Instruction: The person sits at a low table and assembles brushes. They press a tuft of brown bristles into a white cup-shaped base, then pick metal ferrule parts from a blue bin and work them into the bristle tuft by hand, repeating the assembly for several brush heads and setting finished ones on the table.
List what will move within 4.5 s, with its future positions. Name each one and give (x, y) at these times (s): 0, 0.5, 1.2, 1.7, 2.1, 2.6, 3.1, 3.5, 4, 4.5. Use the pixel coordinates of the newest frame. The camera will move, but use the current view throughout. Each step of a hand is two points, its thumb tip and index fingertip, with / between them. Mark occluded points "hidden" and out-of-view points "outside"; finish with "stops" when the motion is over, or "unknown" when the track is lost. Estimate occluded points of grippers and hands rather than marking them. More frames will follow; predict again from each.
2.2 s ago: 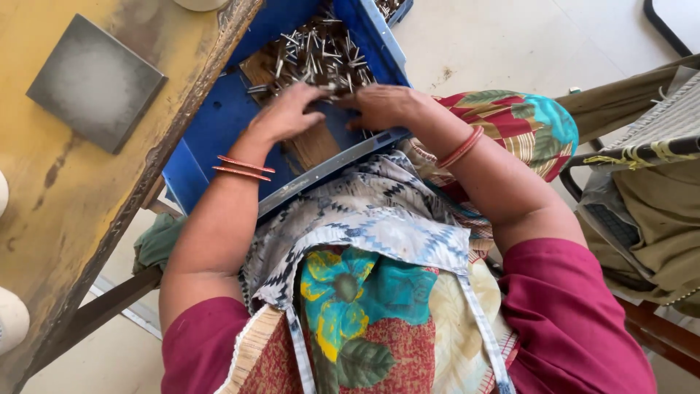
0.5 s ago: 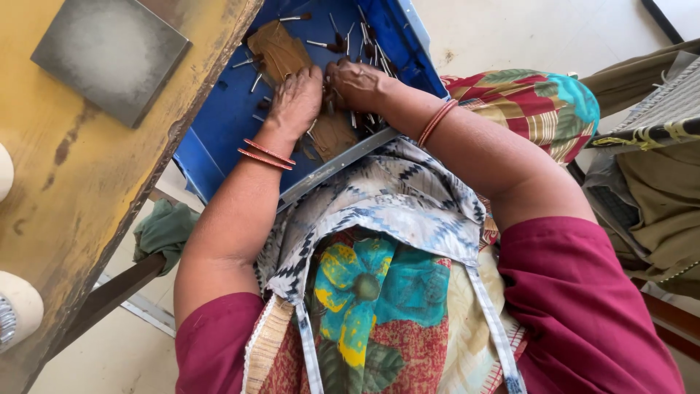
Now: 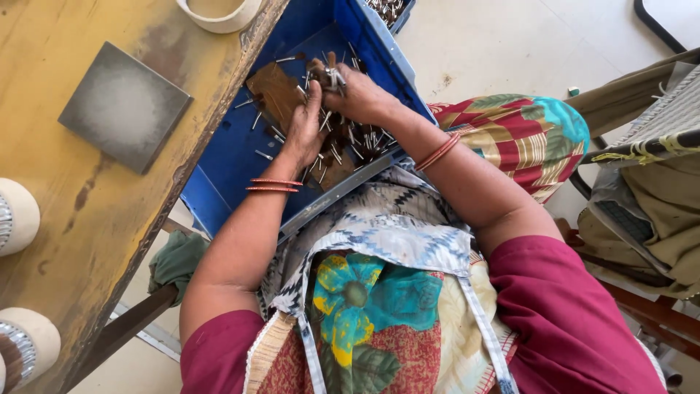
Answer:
bunch of brown brush heads with metal ferrules: (326, 81) (299, 95) (331, 108) (333, 101) (328, 97) (294, 80) (309, 80) (314, 92) (323, 105) (294, 79)
left hand: (319, 89)/(332, 94) (302, 84)/(315, 90) (310, 74)/(330, 81) (332, 77)/(337, 68) (341, 104)/(339, 93) (288, 56)/(297, 60) (313, 62)/(329, 68) (332, 96)/(332, 86) (331, 80)/(335, 72) (297, 60)/(304, 62)
right hand: (324, 99)/(327, 70) (325, 112)/(316, 75) (336, 90)/(328, 79) (342, 94)/(333, 67) (340, 97)/(330, 90) (331, 105)/(302, 97) (321, 111)/(316, 91) (330, 96)/(314, 85) (321, 127)/(302, 59) (326, 119)/(306, 113)

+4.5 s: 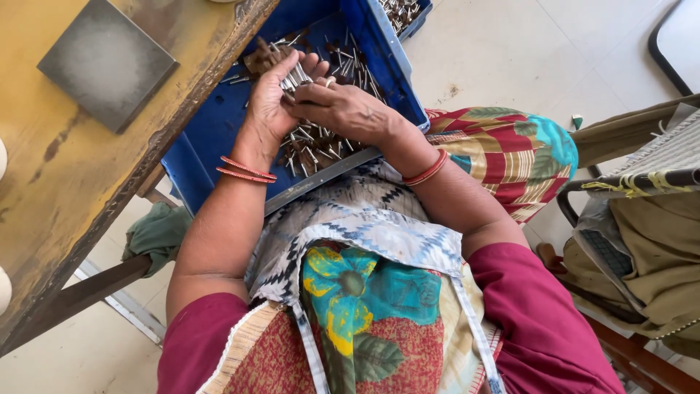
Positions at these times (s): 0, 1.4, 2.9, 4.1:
bunch of brown brush heads with metal ferrules: (287, 72) (300, 80) (309, 87) (316, 86)
left hand: (293, 54)/(301, 56) (307, 60)/(312, 51) (323, 74)/(322, 63) (337, 88)/(340, 72)
right hand: (313, 118)/(293, 108) (310, 108)/(307, 75) (331, 89)/(320, 68) (310, 115)/(301, 49)

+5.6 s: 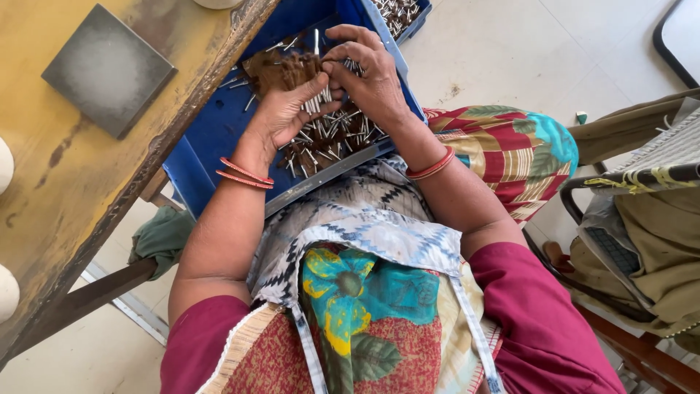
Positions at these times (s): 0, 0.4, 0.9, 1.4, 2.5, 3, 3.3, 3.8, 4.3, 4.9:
bunch of brown brush heads with metal ferrules: (307, 83) (305, 80) (297, 73) (314, 97) (306, 17) hidden hidden hidden hidden hidden
left hand: (318, 76)/(325, 69) (331, 94)/(328, 77) (308, 69)/(311, 52) (333, 102)/(334, 77) (344, 159)/(347, 137) (358, 170)/(350, 168) (319, 168)/(320, 165) (249, 65)/(221, 68) (337, 84)/(297, 51) (310, 181)/(306, 111)
right hand: (328, 64)/(329, 55) (321, 76)/(314, 60) (320, 86)/(319, 71) (310, 129)/(291, 67) outside unknown

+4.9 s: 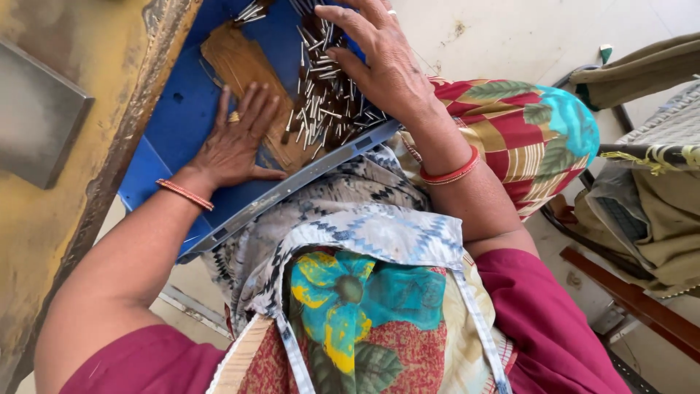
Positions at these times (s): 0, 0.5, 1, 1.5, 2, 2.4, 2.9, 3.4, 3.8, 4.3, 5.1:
bunch of brown brush heads with metal ferrules: hidden hidden (273, 33) (277, 56) (281, 53) (273, 28) (263, 43) (268, 88) (252, 51) (275, 88) (254, 77)
left hand: (288, 179)/(278, 98) (352, 125)/(363, 114) (285, 95)/(228, 15) (289, 102)/(245, 17) (264, 63)/(263, 42) (272, 36)/(279, 46) (274, 38)/(285, 37) (296, 100)/(293, 94) (268, 44)/(281, 50) (267, 52)/(288, 58) (257, 46)/(279, 46)
right hand: (332, 55)/(322, 12) (329, 54)/(315, 17) (315, 55)/(282, 5) (313, 86)/(276, 26) (307, 69)/(294, 30) (283, 49)/(293, 37) (286, 107)/(274, 64) (272, 85)/(263, 76) (276, 94)/(270, 76) (286, 69)/(278, 60) (263, 112)/(251, 82)

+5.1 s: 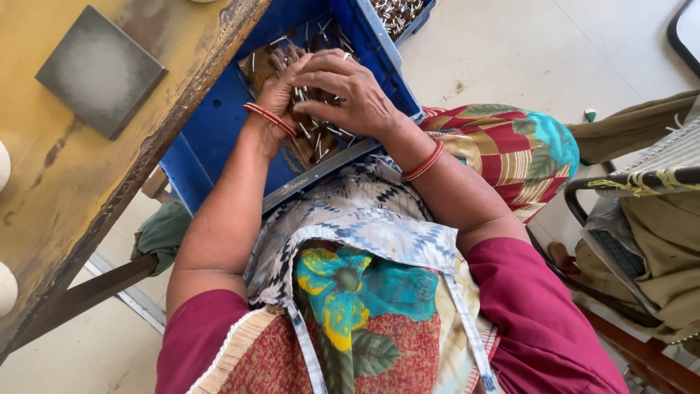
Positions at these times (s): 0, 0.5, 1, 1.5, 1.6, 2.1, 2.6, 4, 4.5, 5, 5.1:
bunch of brown brush heads with metal ferrules: (297, 79) (301, 80) (281, 67) (309, 73) (296, 70) (303, 76) (307, 90) (302, 69) (285, 67) (307, 79) (311, 95)
left hand: (302, 56)/(318, 60) (319, 83)/(317, 73) (288, 48)/(301, 49) (298, 51)/(315, 60) (306, 55)/(319, 60) (320, 82)/(317, 68) (318, 72)/(320, 67) (325, 74)/(313, 57) (298, 50)/(305, 52) (326, 75)/(331, 63) (329, 83)/(327, 55)
right hand: (303, 105)/(298, 78) (310, 104)/(295, 82) (316, 90)/(293, 80) (316, 90)/(308, 79) (306, 109)/(300, 86) (313, 100)/(302, 74) (325, 88)/(313, 75) (323, 73)/(318, 52) (322, 92)/(302, 80) (326, 70)/(321, 58) (306, 132)/(300, 47)

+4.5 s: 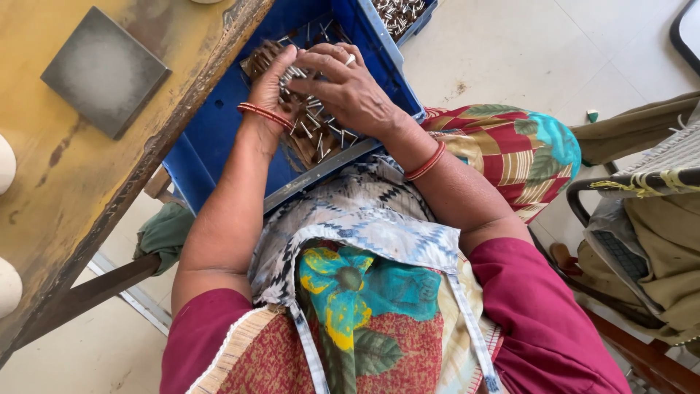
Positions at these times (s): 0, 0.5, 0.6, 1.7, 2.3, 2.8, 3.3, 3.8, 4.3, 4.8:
bunch of brown brush heads with metal ferrules: (280, 68) (302, 79) (306, 94) (306, 77) (288, 69) (306, 94) (315, 86) (316, 74) (302, 70) (295, 64)
left hand: (292, 51)/(300, 52) (321, 74)/(325, 62) (324, 83)/(321, 55) (311, 69)/(321, 63) (289, 52)/(298, 53) (328, 97)/(327, 69) (335, 95)/(316, 47) (342, 91)/(317, 29) (318, 77)/(305, 49) (312, 68)/(303, 57)
right hand: (317, 91)/(296, 80) (321, 69)/(315, 57) (302, 131)/(294, 47) (322, 59)/(321, 53) (315, 84)/(312, 69) (307, 125)/(283, 60) (311, 75)/(309, 67) (328, 47)/(326, 45) (310, 78)/(300, 58) (309, 91)/(303, 77)

